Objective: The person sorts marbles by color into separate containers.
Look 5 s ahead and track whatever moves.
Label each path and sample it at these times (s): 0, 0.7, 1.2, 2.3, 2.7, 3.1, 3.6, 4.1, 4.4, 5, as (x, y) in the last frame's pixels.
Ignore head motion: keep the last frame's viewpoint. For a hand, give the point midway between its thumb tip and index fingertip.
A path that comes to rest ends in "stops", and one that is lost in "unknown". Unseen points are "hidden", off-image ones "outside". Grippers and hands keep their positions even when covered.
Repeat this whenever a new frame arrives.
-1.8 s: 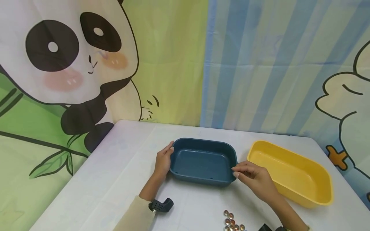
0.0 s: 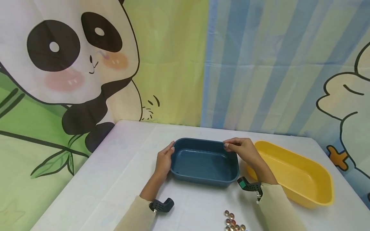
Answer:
blue marble: (225, 146) (224, 147) (179, 170) (179, 170) (179, 170) hidden hidden hidden hidden hidden
right hand: (224, 144) (223, 145) (224, 144) (222, 149) (232, 151) (241, 161) (245, 181) (249, 206) (253, 217) (250, 230)

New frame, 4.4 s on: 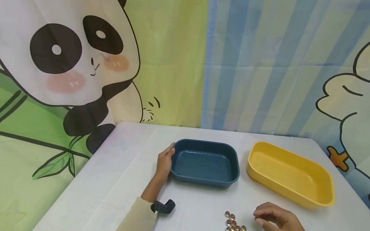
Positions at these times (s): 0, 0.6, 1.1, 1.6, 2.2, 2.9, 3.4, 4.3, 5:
blue marble: hidden hidden hidden hidden (249, 230) (251, 207) (248, 194) (238, 171) (234, 152)
right hand: (253, 217) (250, 230) outside outside outside (248, 208) (246, 194) (237, 171) (233, 152)

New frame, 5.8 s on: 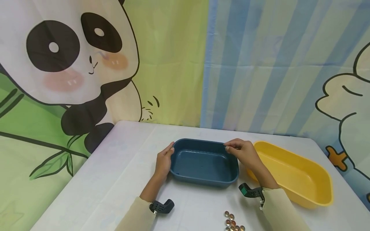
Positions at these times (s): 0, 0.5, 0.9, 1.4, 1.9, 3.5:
blue marble: (225, 147) (223, 145) (222, 144) (196, 158) (196, 158) hidden
right hand: (224, 147) (221, 145) (221, 144) (223, 141) (238, 137) unknown

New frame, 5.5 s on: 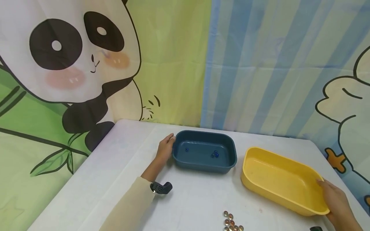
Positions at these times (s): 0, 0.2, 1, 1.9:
left hand: (172, 135) (167, 135) (198, 152) (225, 203)

